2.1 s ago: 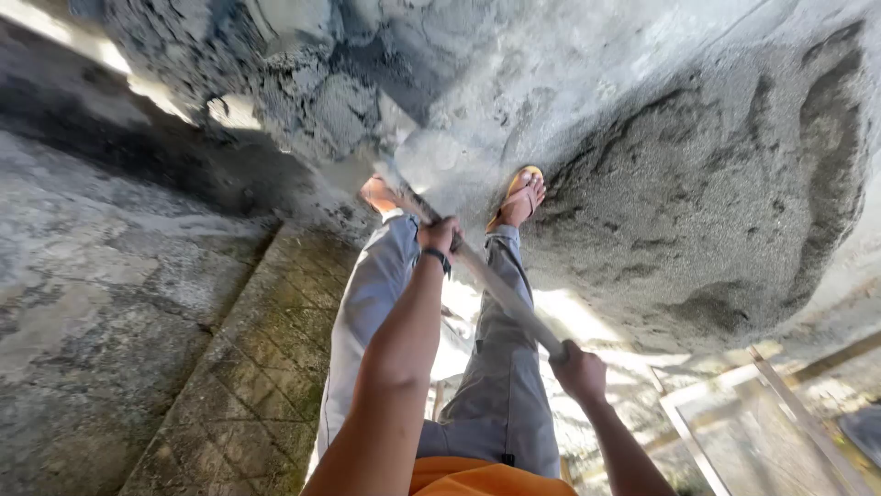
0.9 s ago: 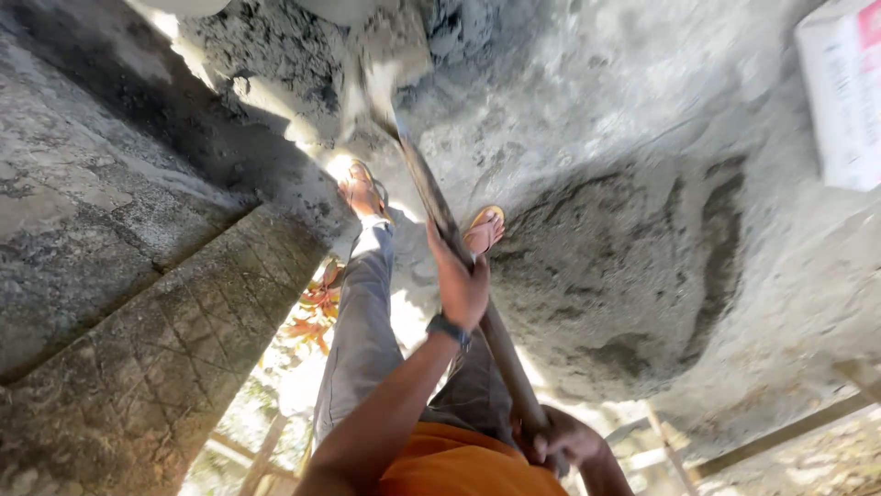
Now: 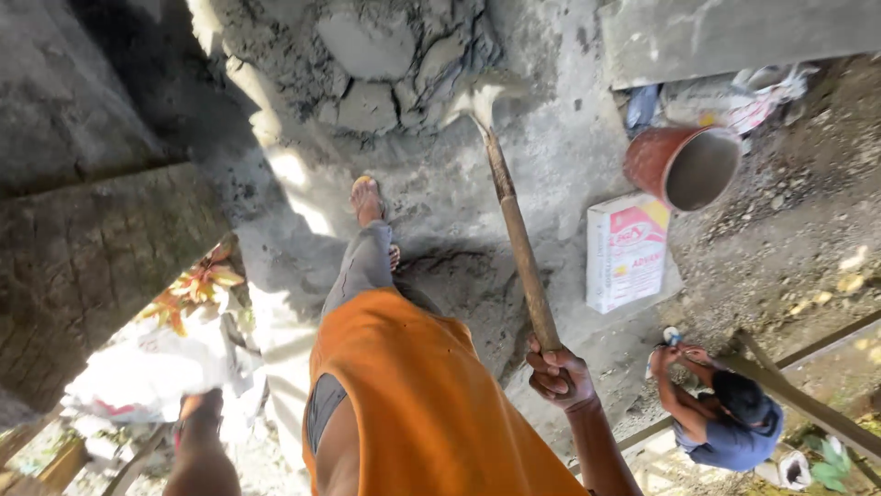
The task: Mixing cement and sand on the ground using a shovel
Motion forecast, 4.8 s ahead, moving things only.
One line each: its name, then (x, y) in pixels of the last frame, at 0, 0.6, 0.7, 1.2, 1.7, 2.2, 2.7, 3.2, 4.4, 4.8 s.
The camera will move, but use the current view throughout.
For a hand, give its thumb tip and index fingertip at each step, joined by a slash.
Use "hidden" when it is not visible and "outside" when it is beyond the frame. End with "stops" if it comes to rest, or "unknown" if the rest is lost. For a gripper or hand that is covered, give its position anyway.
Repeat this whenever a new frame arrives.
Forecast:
wooden-handled metal shovel: (507, 196) (517, 48) (524, 67) (630, 118) (653, 111) (578, 83) (628, 173) (481, 242) (432, 276) (400, 211)
left hand: (256, 346)/(241, 329) (361, 231)/(348, 215) (366, 285)/(352, 281) (495, 356)/(482, 362) (482, 330)/(470, 334) (525, 367)/(518, 365) (505, 316)/(499, 314) (573, 269)/(558, 268) (525, 356)/(521, 360) (459, 293)/(456, 293)
right hand: (532, 364)/(529, 356) (575, 172)/(577, 172) (586, 173)/(591, 171) (726, 202)/(716, 197) (727, 195)/(731, 193) (638, 172)/(637, 169) (711, 215)/(712, 216) (532, 241)/(537, 248) (417, 280)/(420, 278) (386, 199)/(387, 198)

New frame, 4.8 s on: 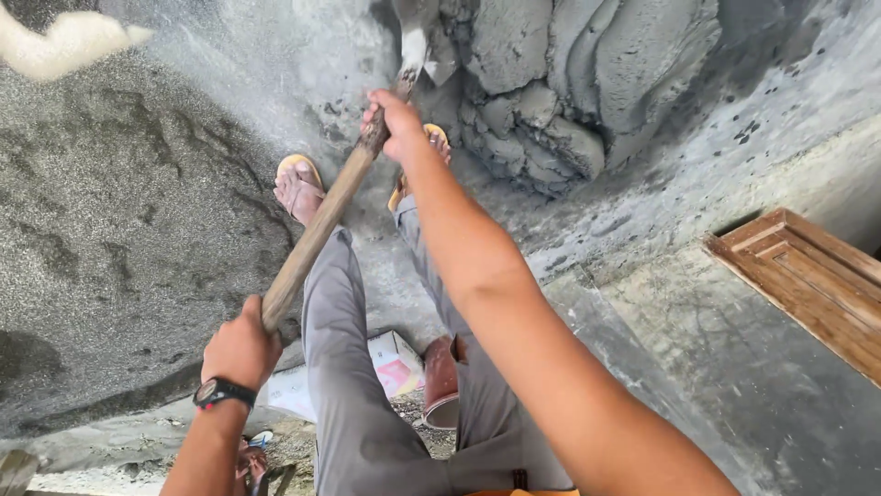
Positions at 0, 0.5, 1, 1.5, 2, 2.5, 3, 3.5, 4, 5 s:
wooden-handled metal shovel: (369, 142) (492, 239) (550, 296) (535, 327) (554, 382) (355, 222) (408, 127) (470, 202) (556, 256) (495, 369)
left hand: (267, 333)/(259, 321) (384, 444)/(364, 432) (464, 475)/(448, 460) outside/(408, 485) outside (346, 412)/(331, 410) (354, 313)/(345, 293) (337, 403)/(325, 399) (453, 428)/(439, 412) outside
right hand: (368, 94)/(371, 96) (506, 200)/(514, 210) (555, 250)/(558, 265) (543, 279)/(547, 290) (580, 343)/(575, 354) (334, 195)/(357, 185) (398, 78)/(405, 83) (472, 167)/(481, 177) (561, 209)/(562, 218) (495, 353)/(511, 347)

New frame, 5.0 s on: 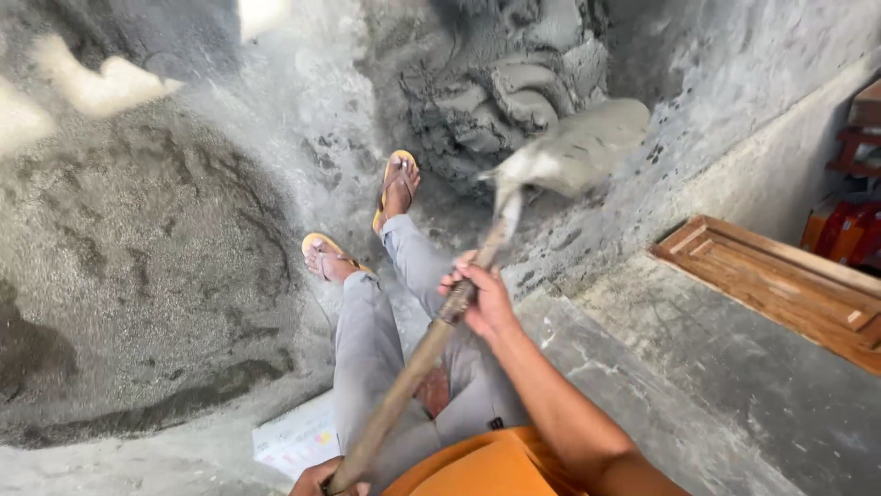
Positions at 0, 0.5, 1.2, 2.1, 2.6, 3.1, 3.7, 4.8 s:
wooden-handled metal shovel: (461, 293) (323, 137) (378, 102) (479, 219) (341, 185) (339, 47) (396, 101) (489, 215)
left hand: (370, 482)/(365, 482) (338, 300)/(323, 311) (277, 252)/(281, 242) (363, 411)/(358, 376) (283, 371)/(265, 373) (294, 182)/(277, 171) (292, 245)/(290, 232) (355, 356)/(366, 320)
right hand: (456, 268)/(468, 262) (304, 105)/(309, 111) (375, 67)/(376, 72) (480, 179)/(482, 186) (319, 127)/(334, 143) (342, 28)/(344, 35) (401, 66)/(399, 74) (497, 184)/(499, 187)

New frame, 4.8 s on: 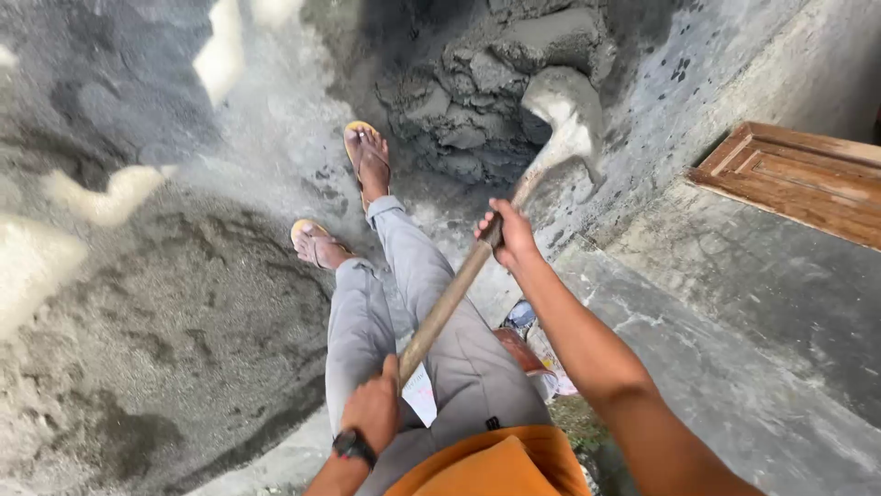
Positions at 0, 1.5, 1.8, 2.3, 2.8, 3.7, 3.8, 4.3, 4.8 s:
wooden-handled metal shovel: (489, 237) (361, 148) (404, 199) (517, 260) (323, 187) (354, 66) (374, 85) (459, 208) (565, 322)
left hand: (388, 400)/(391, 363) (325, 307)/(314, 288) (346, 376)/(332, 356) (321, 352)/(314, 343) (333, 355)/(317, 354) (313, 216)/(293, 199) (324, 240)/(313, 226) (382, 362)/(374, 352) (440, 474)/(433, 455)
right hand: (491, 201)/(494, 204) (354, 115)/(356, 116) (392, 172)/(405, 174) (488, 259)/(497, 267) (292, 191)/(298, 179) (345, 47)/(366, 47) (361, 74)/(374, 79) (449, 195)/(454, 179) (577, 303)/(573, 313)

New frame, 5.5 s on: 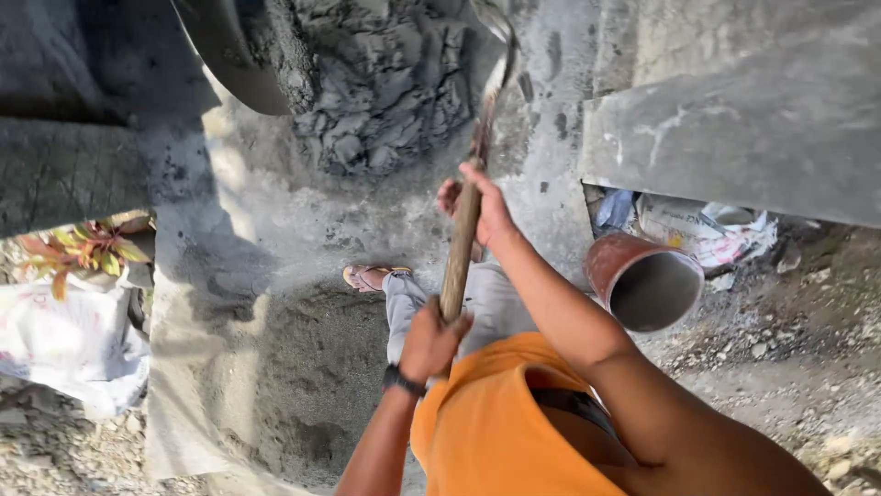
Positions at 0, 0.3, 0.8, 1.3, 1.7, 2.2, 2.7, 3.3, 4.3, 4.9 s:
wooden-handled metal shovel: (476, 163) (495, 132) (555, 140) (482, 173) (410, 219) (357, 283) (282, 356) (246, 325) (195, 199) (276, 109)
left hand: (472, 319)/(453, 312) (474, 329)/(452, 311) outside (298, 363)/(308, 368) (109, 329)/(119, 345) (130, 263)/(121, 267) (193, 262)/(188, 266) (303, 313)/(292, 317) (238, 215)/(259, 244) (93, 186)/(140, 206)
right hand: (463, 167)/(450, 180) (472, 226)/(475, 236) (557, 239)/(566, 233) (469, 231)/(472, 231) (405, 278)/(405, 285) (312, 359)/(313, 367) (205, 478)/(230, 466) outside (104, 419)/(162, 370) (239, 190)/(276, 183)

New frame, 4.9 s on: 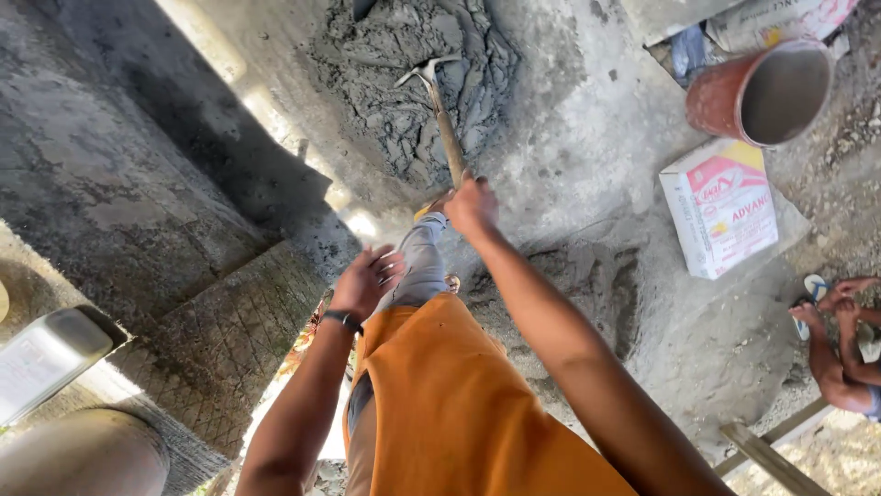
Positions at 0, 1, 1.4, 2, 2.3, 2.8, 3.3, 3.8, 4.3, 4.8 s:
wooden-handled metal shovel: (443, 121) (449, 172) (456, 178) (412, 94) (427, 135) (419, 152) (391, 182) (477, 93) (485, 109) (542, 142)
left hand: (371, 245)/(393, 247) (357, 295)/(354, 299) (357, 314)/(353, 317) (358, 299)/(358, 302) (356, 301)/(354, 306) (367, 309)/(362, 313) (347, 308)/(350, 312) (349, 314)/(352, 320) (353, 272)/(355, 283) (398, 248)/(389, 255)
right hand: (451, 194)/(465, 177) (470, 268)/(472, 234) (509, 245)/(500, 225) (450, 132)/(440, 124) (455, 230)/(469, 196) (549, 191)/(536, 183) (446, 252)/(447, 214) (637, 166)/(633, 120) (483, 203)/(503, 186) (587, 233)/(591, 217)

